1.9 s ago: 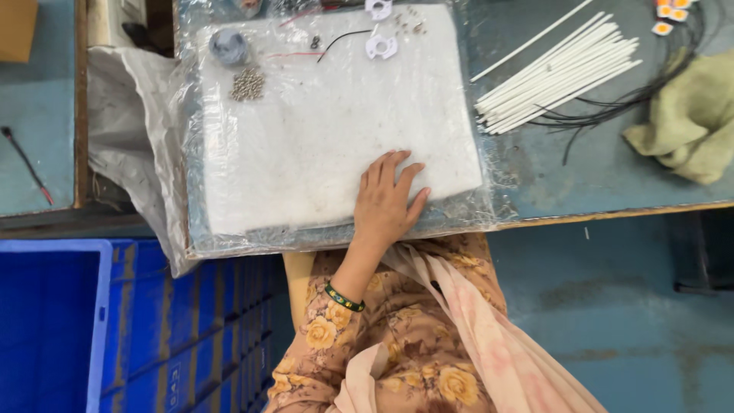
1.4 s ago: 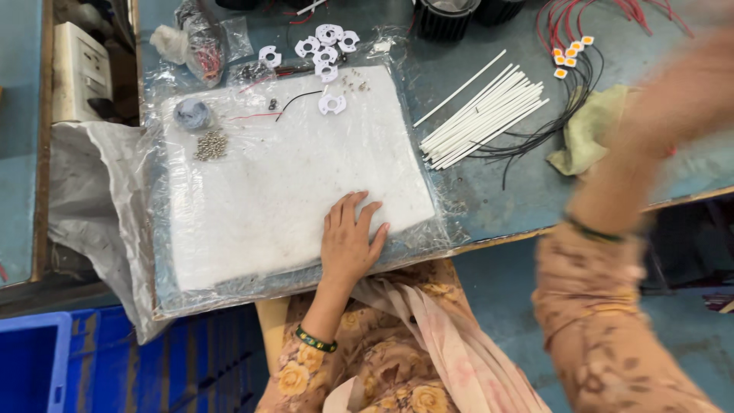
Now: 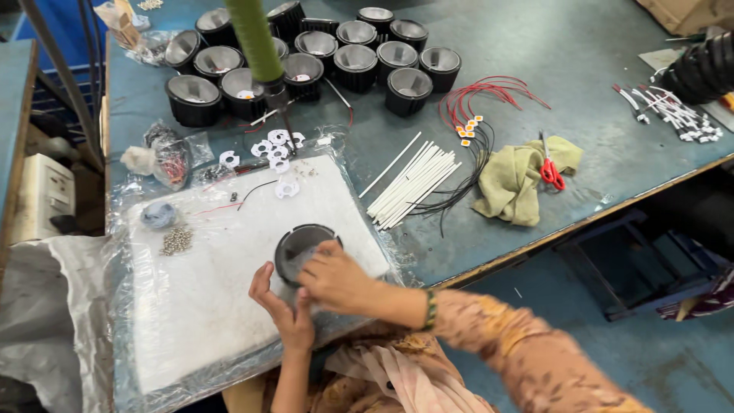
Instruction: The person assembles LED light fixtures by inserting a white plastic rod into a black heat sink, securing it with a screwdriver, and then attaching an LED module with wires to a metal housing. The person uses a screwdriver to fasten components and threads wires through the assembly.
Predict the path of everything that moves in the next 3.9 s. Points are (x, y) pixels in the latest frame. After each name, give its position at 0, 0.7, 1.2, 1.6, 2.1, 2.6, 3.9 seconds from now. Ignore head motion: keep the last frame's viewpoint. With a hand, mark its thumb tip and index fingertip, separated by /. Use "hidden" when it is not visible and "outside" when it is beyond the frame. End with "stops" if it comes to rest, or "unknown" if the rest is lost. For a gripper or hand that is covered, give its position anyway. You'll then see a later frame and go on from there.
left hand: (305, 285)/(270, 265) (283, 281)/(274, 258) (274, 256)/(279, 238) (274, 260)/(276, 246) (298, 379)/(304, 357) (327, 386)/(334, 383) (384, 348)/(377, 340)
right hand: (305, 294)/(303, 276) (335, 279)/(336, 236) (323, 299)/(339, 239) (325, 299)/(342, 241) (319, 302)/(335, 246) (316, 303)/(331, 246) (395, 298)/(387, 297)

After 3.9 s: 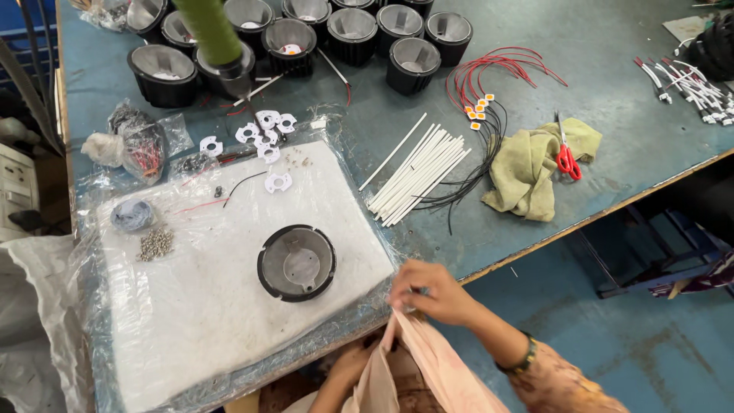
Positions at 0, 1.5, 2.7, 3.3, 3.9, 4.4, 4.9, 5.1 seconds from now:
white plastic LED holder ring: (278, 181) (278, 181) (268, 195) (242, 299) (247, 297) (249, 298) (241, 300) (256, 288)
LED chip with red and black wires: hidden hidden hidden hidden (478, 92) (517, 38) (437, 80) (372, 114)
left hand: (385, 341)/(377, 332) outside (281, 197)/(267, 183) (242, 298)/(234, 295) (249, 291)/(243, 288) (249, 295)/(243, 292) (241, 295)/(234, 294) (250, 287)/(248, 278)
right hand: (400, 301)/(392, 300) outside (353, 269)/(356, 274) (434, 161)/(437, 162) (482, 94)/(481, 98) (539, 0)/(540, 5) (382, 11)/(387, 23) (418, 124)/(414, 134)

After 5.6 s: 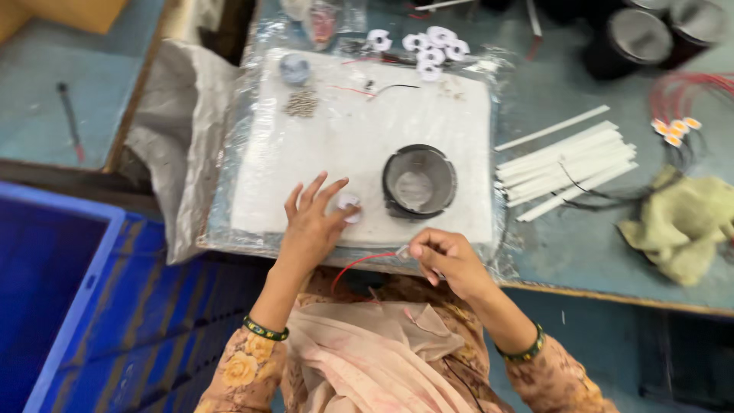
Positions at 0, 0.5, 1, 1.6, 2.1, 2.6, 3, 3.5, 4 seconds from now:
white plastic LED holder ring: (349, 206) (343, 208) (377, 255) (381, 258) (382, 258) (343, 239) (314, 189) stops
LED chip with red and black wires: (404, 251) (384, 243) (380, 255) (383, 258) (382, 261) (344, 242) (316, 191) stops
left hand: (347, 221)/(355, 204) (345, 216)/(338, 198) (369, 244)/(376, 238) (377, 248)/(380, 242) (373, 265)/(382, 243) (332, 243)/(337, 230) (310, 191)/(311, 180) stops
right hand: (416, 247)/(413, 255) (393, 246)/(393, 244) (393, 258)/(397, 261) (390, 261)/(396, 264) (391, 263)/(391, 257) (347, 244)/(352, 237) (328, 121)/(330, 105) (325, 78)/(312, 68) (304, 69)/(308, 66)

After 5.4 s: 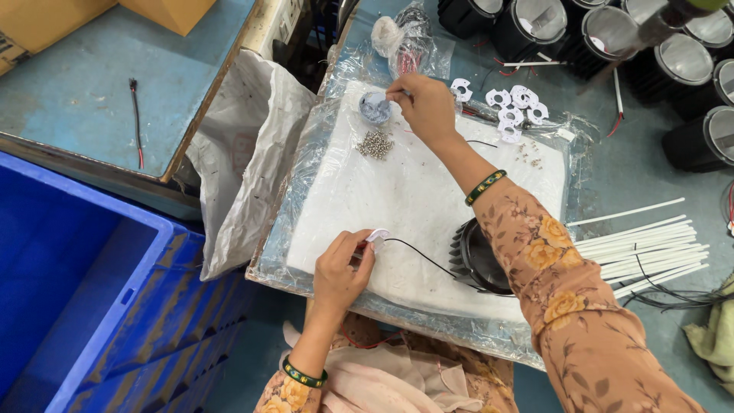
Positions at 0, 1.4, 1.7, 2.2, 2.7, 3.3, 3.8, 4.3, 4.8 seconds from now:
white plastic LED holder ring: (376, 237) (376, 237) (376, 236) (376, 237) (375, 236) (375, 235) (375, 235) (375, 234) (378, 255)
small thermal paste spatula: (383, 102) (383, 103) (386, 104) (381, 105) (389, 101) (392, 105) (386, 102) (392, 84) (456, 194)
right hand: (388, 94)/(390, 92) (392, 97)/(393, 94) (396, 98)/(396, 98) (389, 103)/(388, 103) (400, 90)/(400, 90) (403, 96)/(403, 95) (399, 97)/(397, 95) (405, 78)/(405, 74) (491, 195)/(486, 189)

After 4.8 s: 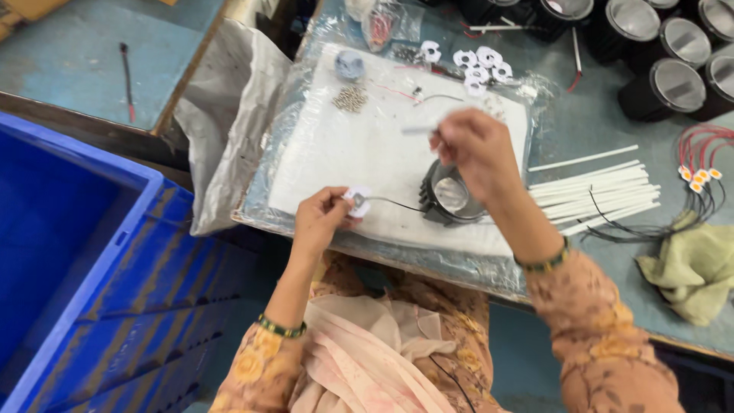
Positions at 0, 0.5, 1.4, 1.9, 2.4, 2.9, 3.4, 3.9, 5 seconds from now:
white plastic LED holder ring: (357, 202) (390, 256) (400, 258) (401, 259) (401, 261) (400, 263) (399, 260) (399, 258) (404, 233)
LED chip with red and black wires: (358, 201) (395, 256) (400, 259) (401, 259) (401, 261) (400, 263) (399, 260) (399, 258) (405, 232)
small thermal paste spatula: (420, 131) (421, 257) (417, 258) (419, 254) (417, 255) (414, 260) (413, 259) (413, 255) (421, 232)
left hand: (352, 198)/(355, 190) (381, 260)/(385, 245) (384, 263)/(392, 246) (386, 263)/(396, 247) (385, 265)/(395, 248) (382, 266)/(393, 250) (382, 263)/(394, 249) (383, 259)/(394, 246) (388, 233)/(400, 224)
right hand: (450, 129)/(447, 126) (444, 260)/(439, 253) (436, 261)/(433, 249) (436, 257)/(431, 246) (436, 258)/(433, 247) (434, 261)/(432, 259) (434, 264)/(430, 255) (432, 262)/(429, 255) (464, 245)/(432, 239)

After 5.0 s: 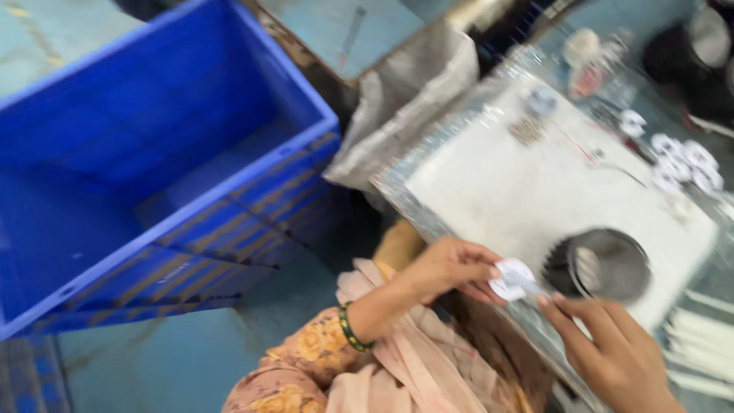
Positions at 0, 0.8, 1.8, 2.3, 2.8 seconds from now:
white plastic LED holder ring: (512, 279) (495, 282) (475, 272) (469, 261) (483, 308)
LED chip with red and black wires: (514, 279) (495, 282) (477, 273) (469, 262) (488, 307)
small thermal paste spatula: (532, 288) (530, 292) (570, 129) (545, 122) hidden
left hand: (496, 270)/(510, 269) (480, 275)/(492, 271) (462, 270)/(473, 262) (456, 258)/(466, 252) (467, 299)/(483, 294)
right hand: (574, 327)/(544, 301) (565, 322)/(560, 303) (589, 138)/(593, 130) (552, 121)/(557, 119) (550, 309)/(549, 289)

